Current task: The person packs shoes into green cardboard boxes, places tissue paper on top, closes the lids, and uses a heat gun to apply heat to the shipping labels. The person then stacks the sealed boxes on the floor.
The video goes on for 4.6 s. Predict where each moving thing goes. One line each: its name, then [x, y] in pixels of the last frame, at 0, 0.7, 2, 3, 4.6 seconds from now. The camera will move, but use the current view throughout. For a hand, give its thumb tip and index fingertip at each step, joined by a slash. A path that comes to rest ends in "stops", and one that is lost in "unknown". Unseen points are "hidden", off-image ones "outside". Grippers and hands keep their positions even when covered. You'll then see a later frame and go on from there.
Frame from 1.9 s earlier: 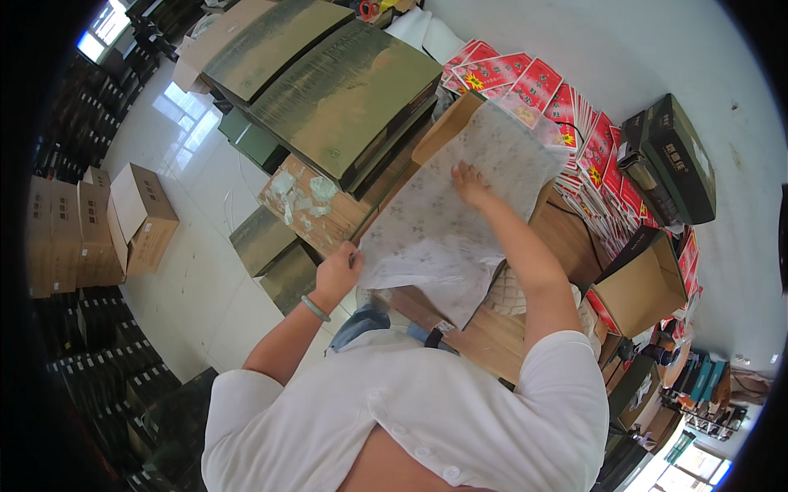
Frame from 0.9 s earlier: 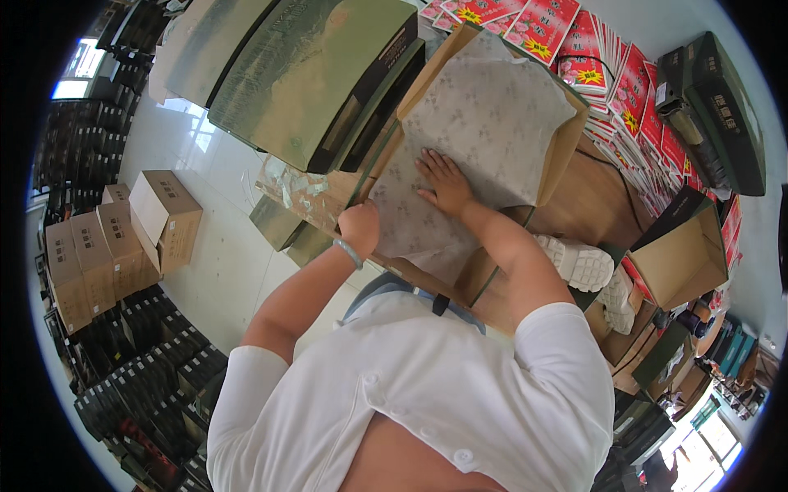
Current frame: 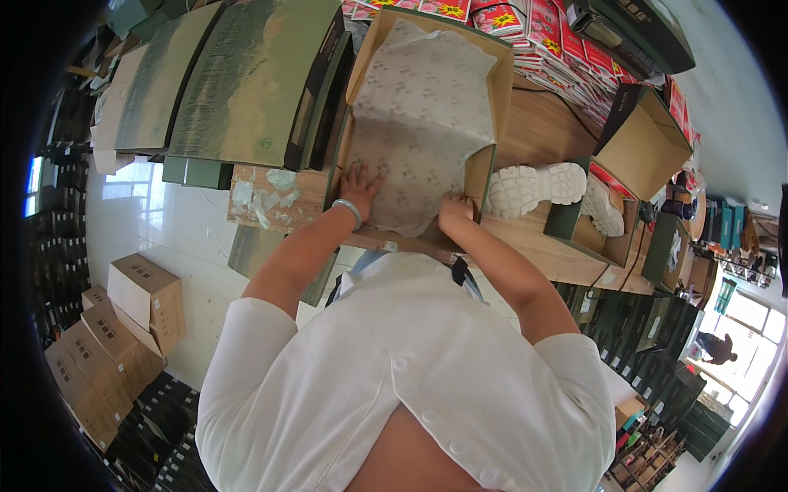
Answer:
beige chunky-soled shoe: [537, 188] [537, 188] [537, 188] [537, 188] [536, 171]
left hand: [369, 224]/[383, 173] [372, 220]/[380, 170] [385, 208]/[389, 158] [376, 213]/[389, 162] [362, 224]/[352, 234]
right hand: [437, 222]/[444, 188] [444, 173]/[471, 163] [437, 233]/[434, 224] [459, 241]/[457, 240] [530, 182]/[531, 176]

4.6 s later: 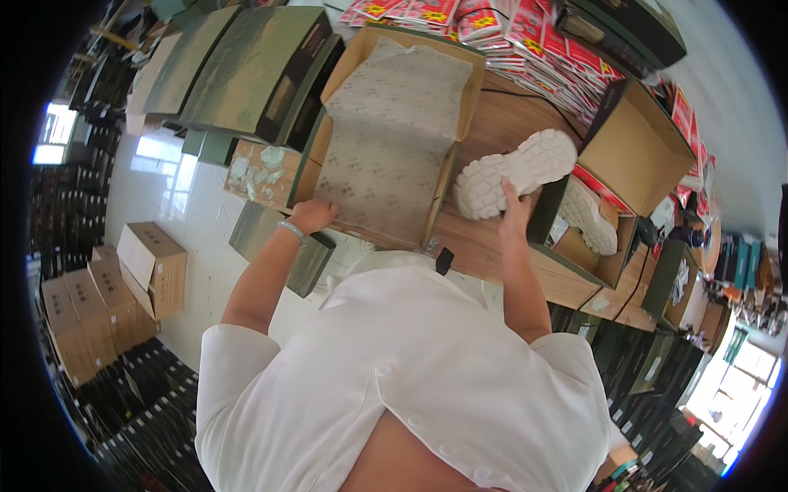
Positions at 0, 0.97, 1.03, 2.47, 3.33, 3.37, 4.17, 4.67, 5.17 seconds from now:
beige chunky-soled shoe: [515, 172] [345, 196] [349, 197] [364, 208] stops
beige chunky-soled shoe: [587, 215] [587, 215] [587, 215] [577, 213] [580, 202] [583, 202] [531, 123] [388, 115] [392, 148]
left hand: [334, 207]/[327, 216] [347, 214]/[349, 201] [337, 215]/[340, 202] [324, 214]/[326, 210] [321, 213]/[324, 206] [322, 213]/[324, 206] [363, 197]/[352, 179] [371, 179]/[373, 168] [350, 139]/[351, 135]
right hand: [503, 180]/[511, 179] [375, 223]/[388, 190] [374, 219]/[385, 189] [583, 243]/[602, 230] [597, 223]/[597, 224] [598, 221]/[601, 225] [613, 179]/[608, 153] [481, 135]/[467, 116] [451, 163]/[464, 152]

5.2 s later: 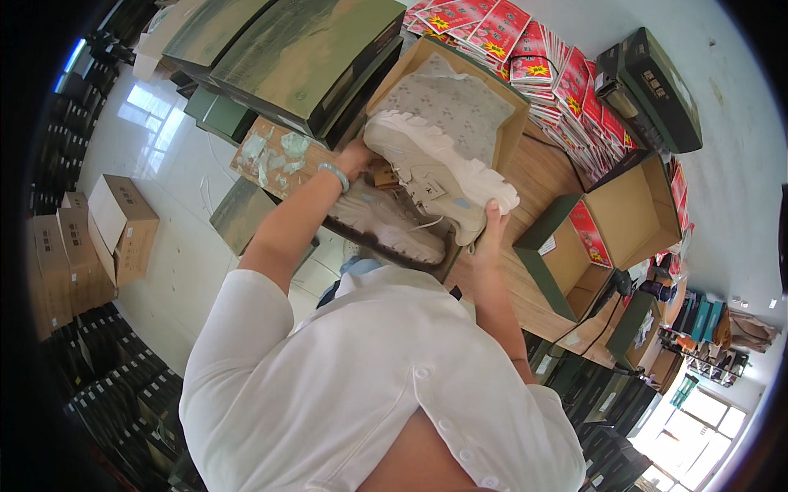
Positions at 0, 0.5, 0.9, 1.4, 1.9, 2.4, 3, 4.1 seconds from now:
beige chunky-soled shoe: [437, 172] [419, 174] [427, 171] [417, 169] [420, 177] stops
left hand: [387, 149]/[386, 144] [363, 154]/[373, 148] [371, 156]/[372, 150] [379, 130]/[385, 126] [371, 155]/[393, 146] [379, 157]/[384, 161] [387, 198]/[395, 171] [396, 221]/[402, 205]
right hand: [494, 203]/[499, 191] [458, 188]/[474, 186] [468, 186]/[480, 182] [491, 188]/[471, 173] [466, 194]/[468, 188] [451, 190]/[459, 189] [550, 227]/[555, 231] [529, 235]/[537, 238]

